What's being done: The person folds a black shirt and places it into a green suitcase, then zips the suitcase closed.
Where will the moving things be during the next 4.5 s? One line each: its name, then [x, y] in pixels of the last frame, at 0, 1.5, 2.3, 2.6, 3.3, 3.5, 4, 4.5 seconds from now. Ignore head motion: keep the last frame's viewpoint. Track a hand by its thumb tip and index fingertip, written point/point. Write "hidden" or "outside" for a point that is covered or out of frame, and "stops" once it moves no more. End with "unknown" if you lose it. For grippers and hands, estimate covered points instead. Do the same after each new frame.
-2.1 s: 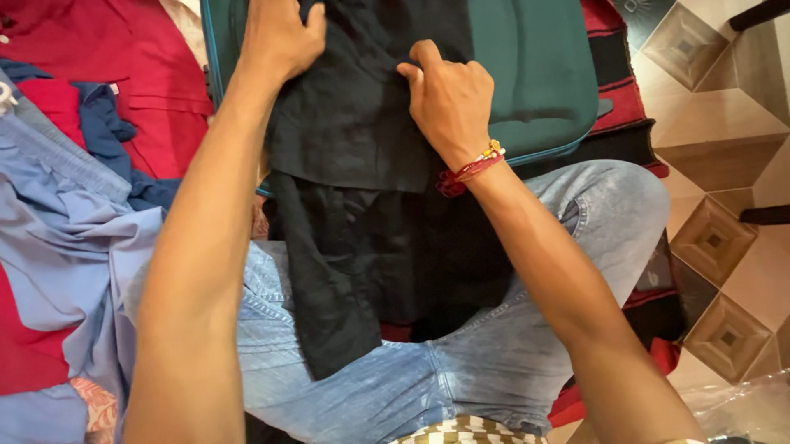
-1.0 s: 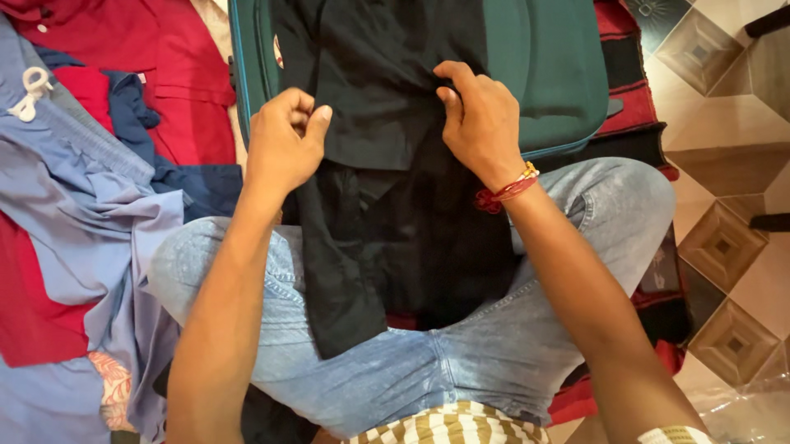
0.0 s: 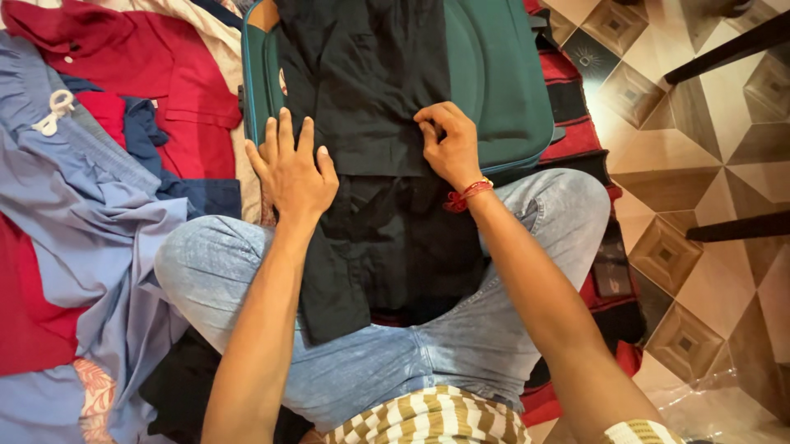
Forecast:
black button-up shirt: [370, 136] [379, 152] [375, 139] [373, 145] [368, 148] stops
left hand: [323, 150]/[307, 119] [304, 319]/[329, 297] [308, 205]/[304, 207] [293, 195]/[295, 206] [313, 202]/[299, 203] [340, 248]/[293, 208] [333, 248]/[290, 199] [344, 260]/[328, 203]
right hand: [423, 122]/[419, 115] [477, 280]/[453, 262] [477, 169]/[479, 185] [475, 175]/[477, 187] [453, 186]/[468, 183] [440, 236]/[461, 194] [462, 225]/[463, 186] [458, 216]/[456, 195]

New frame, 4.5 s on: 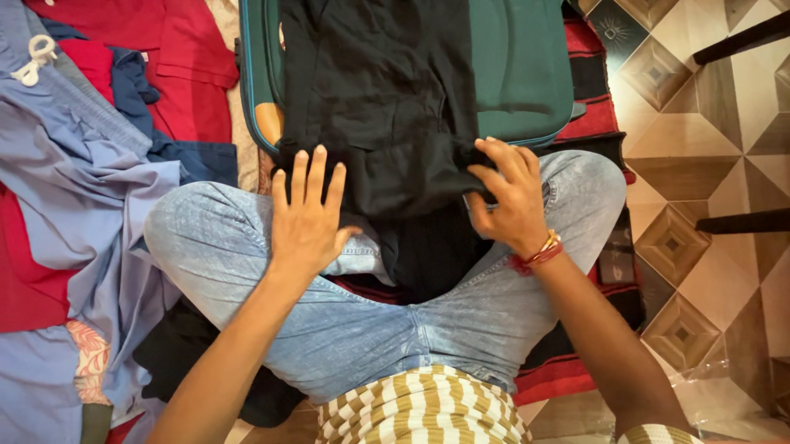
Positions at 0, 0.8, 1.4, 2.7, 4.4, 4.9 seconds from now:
black button-up shirt: [380, 109] [390, 53] [388, 91] [392, 80] [373, 39] [374, 35]
left hand: [352, 231]/[338, 170] [284, 38]/[291, 54] [285, 91]/[284, 65] [303, 65]/[270, 80] unknown
right hand: [473, 190]/[473, 167] [507, 39]/[500, 33] [490, 107]/[486, 104] [495, 74]/[535, 62] [490, 16]/[494, 9] [496, 20]/[484, 2]

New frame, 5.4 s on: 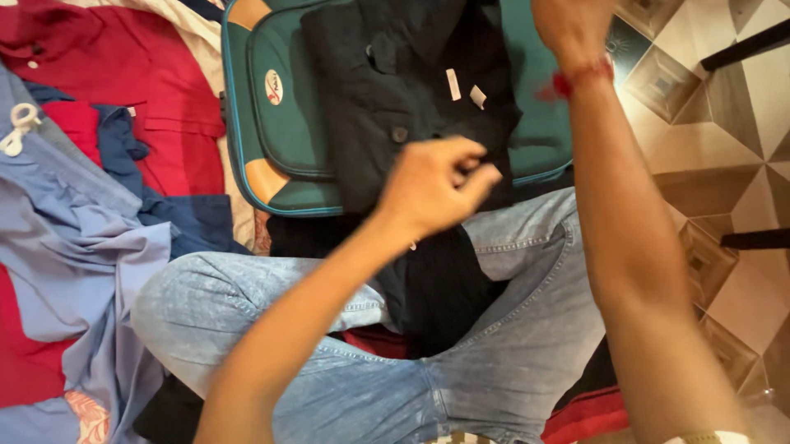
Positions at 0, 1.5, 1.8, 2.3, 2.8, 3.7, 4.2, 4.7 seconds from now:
black button-up shirt: [410, 99] [423, 134] [428, 128] [424, 131] [426, 130] [415, 130] [415, 133] [415, 120]
left hand: [476, 166]/[470, 149] [327, 108]/[289, 92] [308, 98]/[297, 104] [306, 121]/[302, 113] [329, 141]/[336, 134] [317, 114]/[320, 113] [322, 90]/[325, 97] [287, 88]/[295, 94]

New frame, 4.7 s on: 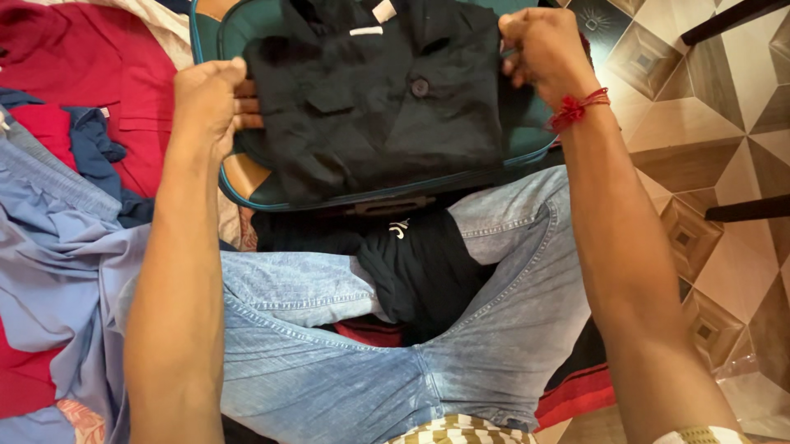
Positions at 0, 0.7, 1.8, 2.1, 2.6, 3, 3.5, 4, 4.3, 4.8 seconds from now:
black button-up shirt: [380, 92] [389, 82] [375, 92] [380, 96] [373, 98] [376, 98] [376, 93] [370, 96] [370, 97] [367, 111]
left hand: [240, 65]/[250, 71] [253, 52]/[244, 53] [268, 127]/[301, 116] [289, 185]/[294, 183] [285, 175]/[287, 179] [255, 139]/[262, 155] [234, 85]/[241, 92] [236, 40]/[233, 55] [255, 64]/[229, 67] [229, 62]/[210, 63]
right hand: [503, 19]/[504, 34] [510, 21]/[519, 39] [497, 86]/[488, 94] [515, 151]/[488, 123] [494, 129]/[485, 129] [512, 81]/[505, 86] [474, 43]/[500, 53] [474, 9]/[482, 25] [464, 15]/[488, 19] [473, 23]/[484, 15]

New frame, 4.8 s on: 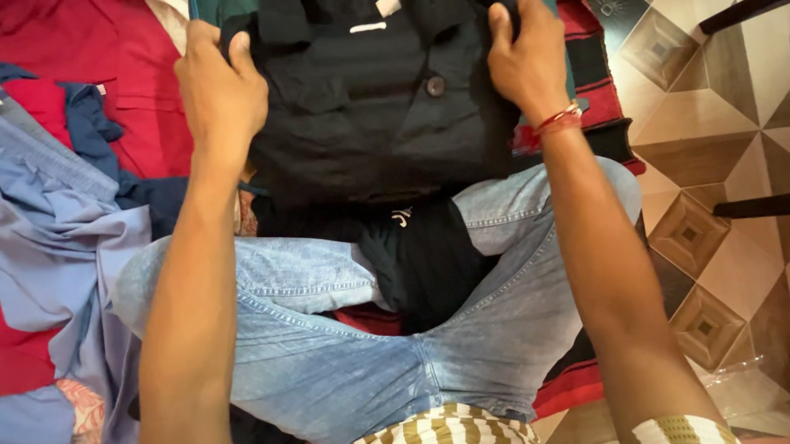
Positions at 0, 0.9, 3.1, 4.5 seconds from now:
left hand: [243, 36]/[223, 37] [350, 122]/[336, 117] outside/[284, 3] [301, 30]/[281, 38]
right hand: [497, 10]/[509, 3] [423, 107]/[434, 98] unknown

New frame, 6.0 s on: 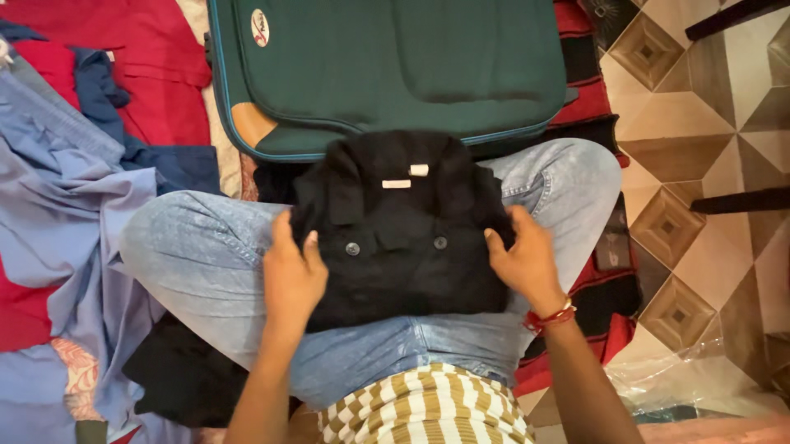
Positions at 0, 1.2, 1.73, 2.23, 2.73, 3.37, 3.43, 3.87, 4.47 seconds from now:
black button-up shirt: [401, 234] [404, 241] [404, 241] [404, 241] [404, 241] [404, 241] [404, 241] [404, 241] [402, 251]
left hand: [311, 232]/[292, 207] [302, 206]/[269, 206] [278, 144]/[278, 133] unknown
right hand: [487, 229]/[499, 212] [509, 208]/[524, 183] [505, 124]/[514, 122] unknown

